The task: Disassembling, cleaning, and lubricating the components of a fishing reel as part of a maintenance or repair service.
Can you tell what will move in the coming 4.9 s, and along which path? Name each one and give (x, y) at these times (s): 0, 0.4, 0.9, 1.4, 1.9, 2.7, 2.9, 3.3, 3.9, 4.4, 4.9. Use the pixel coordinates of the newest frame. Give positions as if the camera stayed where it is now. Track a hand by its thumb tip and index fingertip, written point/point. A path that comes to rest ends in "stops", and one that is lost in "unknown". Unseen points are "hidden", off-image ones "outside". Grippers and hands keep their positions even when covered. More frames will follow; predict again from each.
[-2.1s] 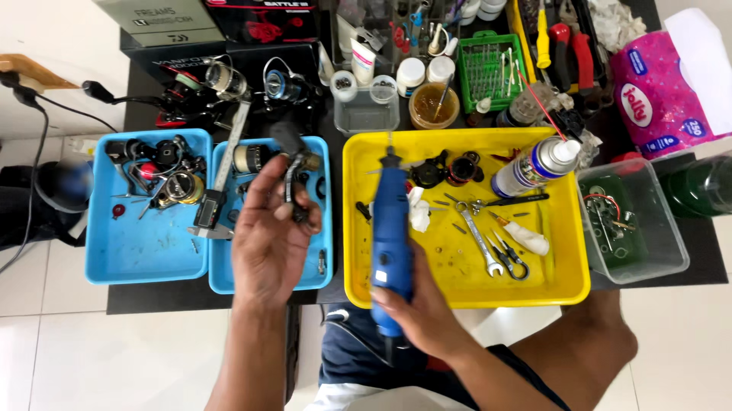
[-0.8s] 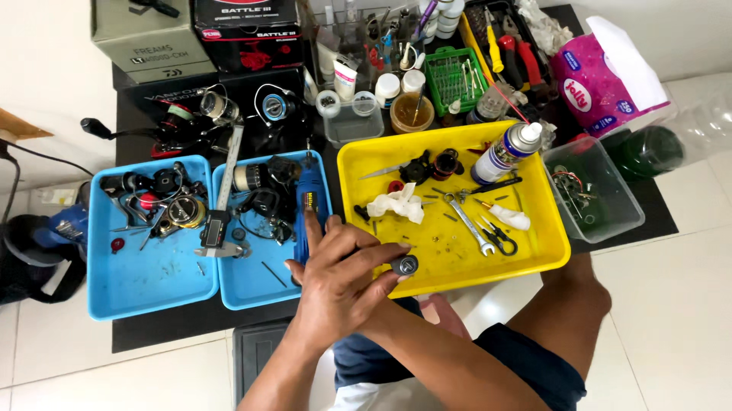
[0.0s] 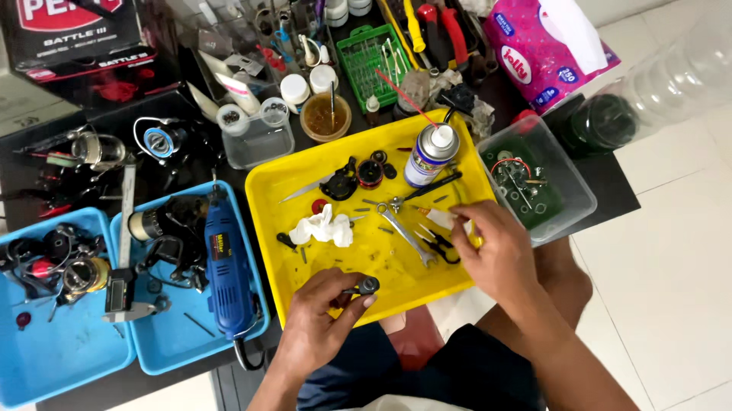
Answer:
black reel handle with knob: (357, 289) (390, 233) (376, 216) (369, 250) (402, 327) (403, 341) (398, 347) (400, 353) (398, 362) (401, 393) outside
red-handled pliers: (441, 29) (439, 18) outside (502, 151) (474, 299) (471, 311) (467, 317) (468, 330) (465, 338) (464, 366) (459, 407)
left hand: (370, 298)/(365, 284) (402, 242)/(395, 228) (387, 225)/(379, 208) (388, 264)/(383, 240) (409, 341)/(404, 317) (397, 347)/(403, 322) (388, 347)/(400, 324) (391, 347)/(408, 327) (391, 354)/(408, 338) (400, 388)/(403, 384) outside
right hand: (454, 222)/(452, 213) (437, 43)/(456, 7) (456, 43)/(469, 6) (489, 202)/(489, 203) (480, 294)/(494, 247) (471, 314)/(501, 254) (464, 332)/(489, 258) (470, 343)/(495, 284) (475, 362)/(491, 292) (488, 360)/(483, 317) (481, 374)/(434, 354)

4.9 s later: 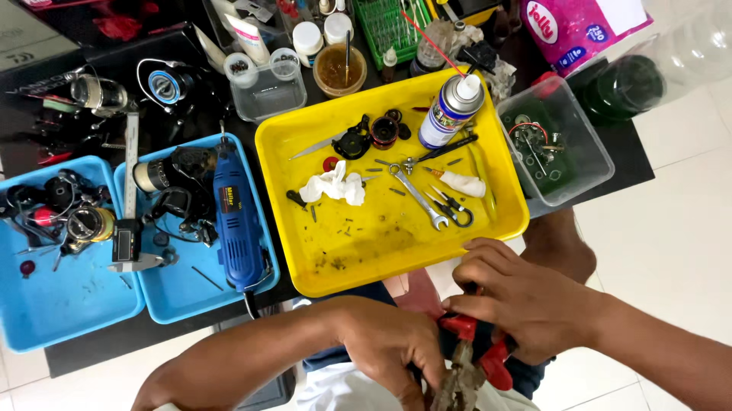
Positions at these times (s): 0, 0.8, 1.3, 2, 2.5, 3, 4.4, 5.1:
black reel handle with knob: (420, 377) (395, 185) (416, 181) (440, 276) (426, 271) (422, 256) (424, 223) (418, 228)
red-handled pliers: (470, 360) outside outside stops
left hand: outside (416, 194)/(414, 175) (423, 187)/(421, 167) (444, 287)/(428, 284) (427, 284)/(411, 282) (415, 268)/(411, 268) (418, 231)/(429, 225) (415, 235)/(419, 230)
right hand: (493, 329)/(449, 308) outside outside (454, 290)/(472, 267) (437, 286)/(459, 274) (431, 274)/(441, 255) (433, 243)/(433, 211) (427, 238)/(428, 216)

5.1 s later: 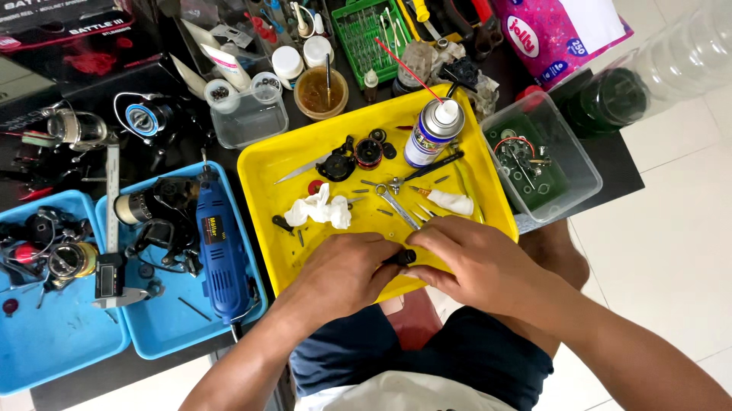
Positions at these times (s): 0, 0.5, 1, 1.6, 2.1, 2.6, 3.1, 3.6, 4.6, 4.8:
black reel handle with knob: (400, 258) (396, 270) (400, 269) (395, 272) (398, 262) (397, 257) (391, 259) (400, 278) (412, 263) (402, 260)
left hand: (398, 266)/(403, 259) (388, 271)/(400, 249) (384, 265)/(392, 249) (404, 285)/(404, 252) (401, 273)/(394, 261) (398, 270)/(394, 255) (389, 263)/(394, 244) (402, 277)/(410, 261) (418, 266)/(425, 250) (417, 272)/(418, 254)
right hand: (409, 269)/(410, 246) (418, 268)/(421, 266) (415, 281)/(411, 262) (410, 259)/(423, 276) (417, 272)/(418, 251) (415, 252)/(412, 250) (413, 260)/(408, 252) (470, 231)/(466, 216) (560, 193)/(556, 184) (575, 191)/(569, 183)

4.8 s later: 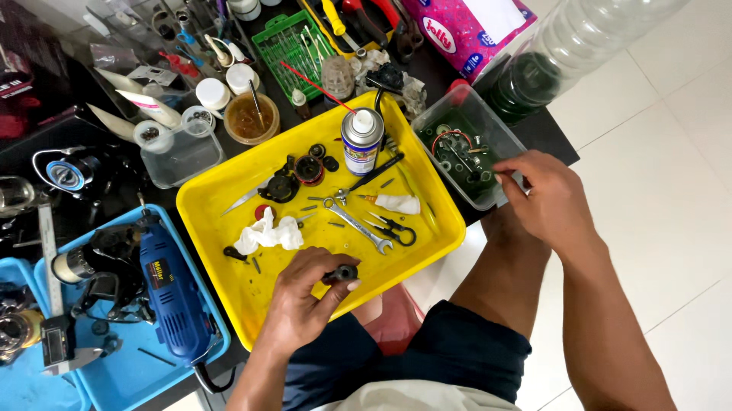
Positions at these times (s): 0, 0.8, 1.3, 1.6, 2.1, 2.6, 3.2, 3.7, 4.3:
black reel handle with knob: (341, 274) (289, 293) (300, 291) (301, 283) (287, 271) (233, 264) (206, 271) (200, 271) (215, 268)
crumpled white tissue: (269, 233) (269, 233) (269, 233) (269, 233) (269, 233) (269, 233) (251, 227) (316, 193) (249, 255)
left hand: (357, 283)/(356, 266) (309, 300)/(302, 286) (321, 300)/(313, 286) (322, 291)/(309, 274) (303, 272)/(300, 257) (254, 255)/(246, 244) (222, 264)/(214, 256) (203, 274)/(199, 267) (230, 263)/(225, 257)
right hand: (503, 177)/(496, 170) (498, 171)/(479, 173) (506, 184)/(483, 188) (485, 195)/(466, 183) (378, 221)/(381, 215) (354, 222)/(356, 214) (266, 243)/(264, 237) (334, 203)/(336, 193) (285, 265)/(270, 240)

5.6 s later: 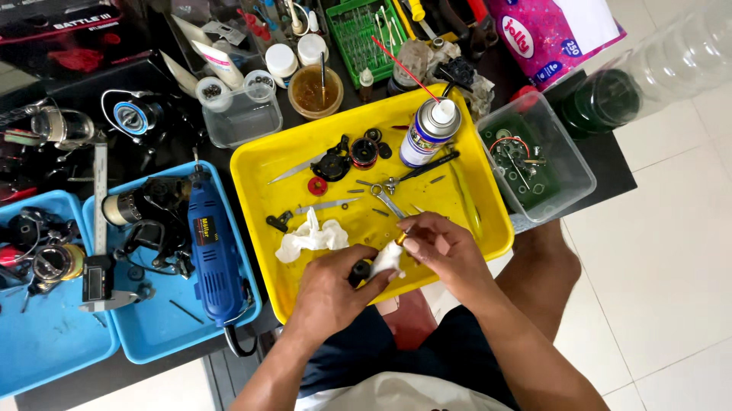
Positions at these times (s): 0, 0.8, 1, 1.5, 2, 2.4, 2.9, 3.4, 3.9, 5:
black reel handle with knob: (359, 273) (296, 262) (298, 261) (312, 272) (317, 276) (281, 267) (280, 265) (283, 263) (304, 267) (329, 269)
white-wrapped screwdriver with brass tip: (388, 258) (326, 239) (327, 240) (347, 253) (352, 259) (307, 240) (308, 240) (315, 238) (340, 245) (359, 246)
left hand: (395, 274)/(377, 261) (337, 256)/(324, 244) (340, 256)/(325, 243) (352, 267)/(334, 246) (356, 272)/(340, 251) (321, 254)/(304, 240) (322, 253)/(304, 240) (325, 252)/(307, 237) (343, 256)/(324, 237) (357, 258)/(343, 241)
right hand: (407, 244)/(401, 229) (450, 192)/(453, 177) (399, 211)/(396, 204) (383, 227)/(380, 219) (397, 232)/(391, 219) (378, 212)/(377, 203) (390, 212)/(399, 202) (372, 198)/(379, 184) (372, 227)/(373, 217) (394, 242)/(386, 236)

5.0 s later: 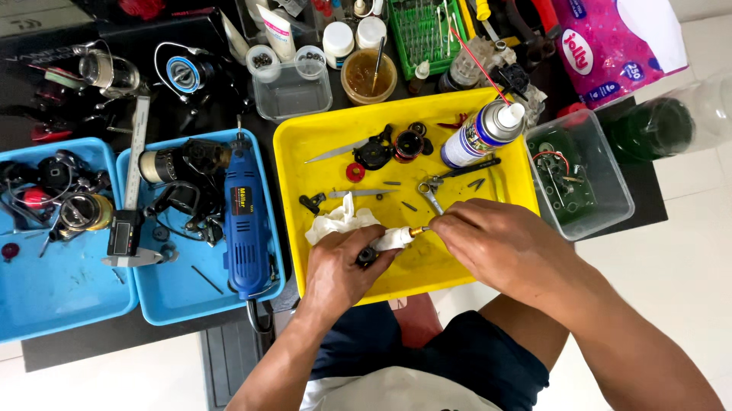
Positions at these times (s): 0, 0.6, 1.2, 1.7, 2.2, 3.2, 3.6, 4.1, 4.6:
black reel handle with knob: (366, 257) (368, 262) (358, 251) (380, 248) (409, 256) (416, 235) (416, 231) (419, 232) (410, 226)
white-wrapped screwdriver with brass tip: (395, 237) (395, 243) (397, 239) (411, 228) (446, 238) (486, 270) (476, 271) (460, 261) (453, 248)
small steel screwdriver bit: (428, 227) (427, 234) (404, 199) (417, 200) (461, 219) (440, 241) (430, 241) (430, 237) hidden
left hand: (395, 249)/(384, 231) (397, 254)/(388, 236) (402, 268)/(389, 245) (419, 248)/(400, 234) (445, 252)/(438, 232) (414, 235)/(429, 210) (416, 229)/(427, 208) (412, 232)/(417, 213) (399, 229)/(410, 215)
right hand: (442, 239)/(435, 232) (438, 234)/(421, 221) (406, 259)/(409, 238) (433, 234)/(424, 233) (425, 252)/(427, 201) (472, 287)/(478, 250) (472, 288)/(470, 246) (469, 288)/(466, 243) (450, 258)/(442, 232)

